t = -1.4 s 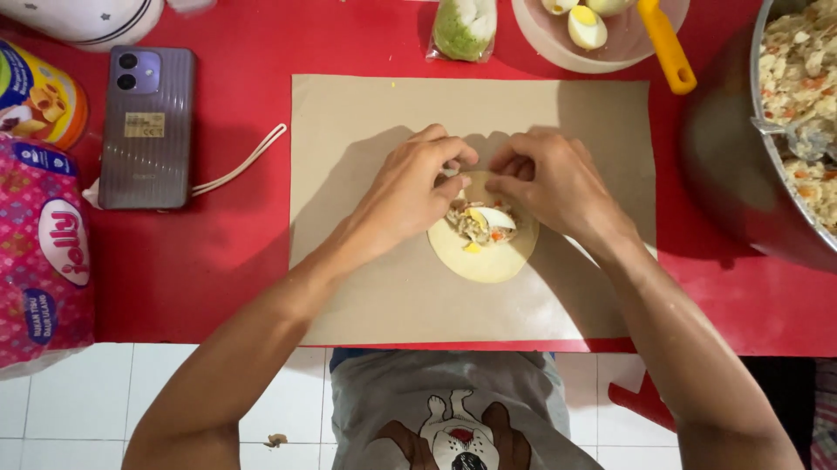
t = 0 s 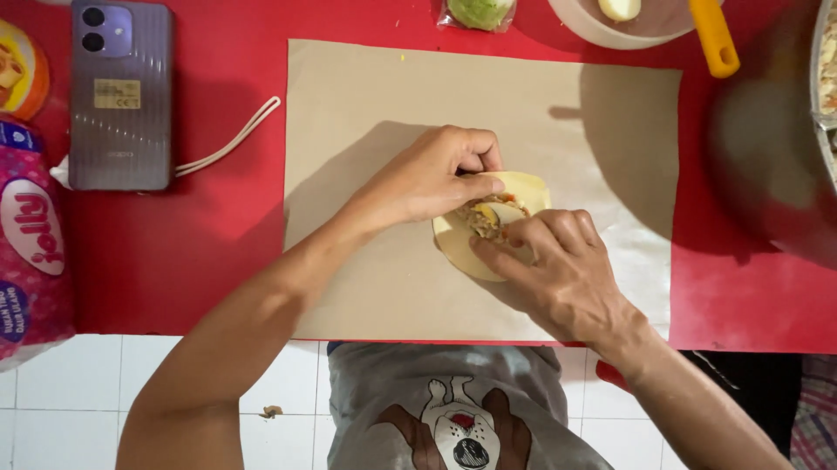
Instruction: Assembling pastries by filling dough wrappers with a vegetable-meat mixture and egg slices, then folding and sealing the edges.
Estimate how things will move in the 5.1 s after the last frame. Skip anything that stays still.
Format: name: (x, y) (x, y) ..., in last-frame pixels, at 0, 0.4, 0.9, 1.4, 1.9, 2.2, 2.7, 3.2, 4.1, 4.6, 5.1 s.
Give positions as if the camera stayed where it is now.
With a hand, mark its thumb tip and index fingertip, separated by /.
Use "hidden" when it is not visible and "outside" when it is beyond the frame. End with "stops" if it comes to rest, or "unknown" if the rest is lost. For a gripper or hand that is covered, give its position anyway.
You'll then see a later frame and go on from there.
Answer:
round dough wrapper with filling and egg slice: (492, 225) (492, 224) (492, 224) (490, 224) (490, 224) (494, 224) (501, 216) (501, 216) (501, 200) (520, 204) (526, 209)
left hand: (495, 192)/(493, 189) (493, 192)/(497, 188) (496, 193)/(496, 189) (503, 195)/(496, 194) (500, 198)/(492, 196) (497, 187)/(498, 190) (507, 205)/(508, 192) (508, 212)/(508, 193) (518, 226)/(523, 192) (513, 193)/(524, 186) (521, 195)/(535, 192)
right hand: (488, 261)/(483, 249) (494, 259)/(485, 249) (493, 259)/(489, 256) (493, 214)/(484, 220) (513, 251)/(505, 244) (489, 278)/(487, 279) (527, 260)/(509, 259) (528, 248)/(508, 249) (525, 193)/(527, 184) (532, 189)/(534, 180) (549, 211)/(563, 195)

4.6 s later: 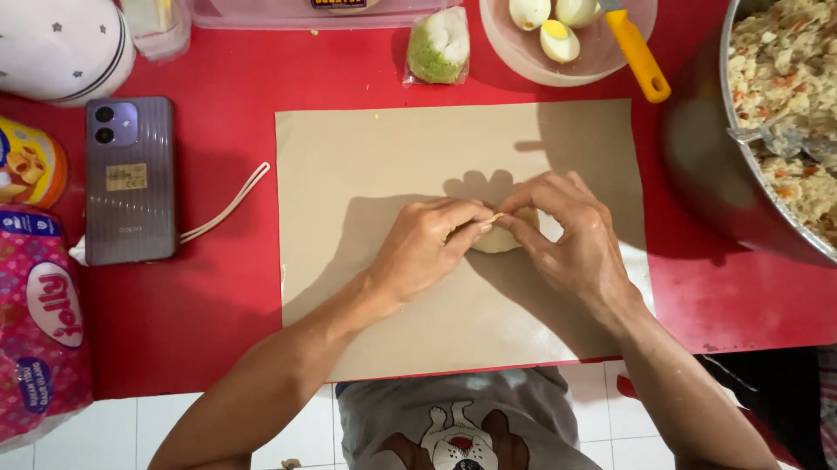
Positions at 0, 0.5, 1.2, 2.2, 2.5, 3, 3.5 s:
round dough wrapper with filling and egg slice: (497, 232) (504, 236) (518, 231) (439, 243) (445, 239) stops
left hand: (487, 224)/(496, 217) (493, 226)/(505, 222) (521, 218)/(536, 217) (419, 249)/(426, 206) (422, 242)/(429, 200) (431, 238)/(435, 199) (446, 237)/(451, 203)
right hand: (502, 219)/(502, 211) (520, 237)/(530, 222) (535, 223)/(539, 210) (502, 274)/(526, 217) (509, 262)/(532, 203) (500, 258)/(519, 239) (502, 260)/(520, 224)

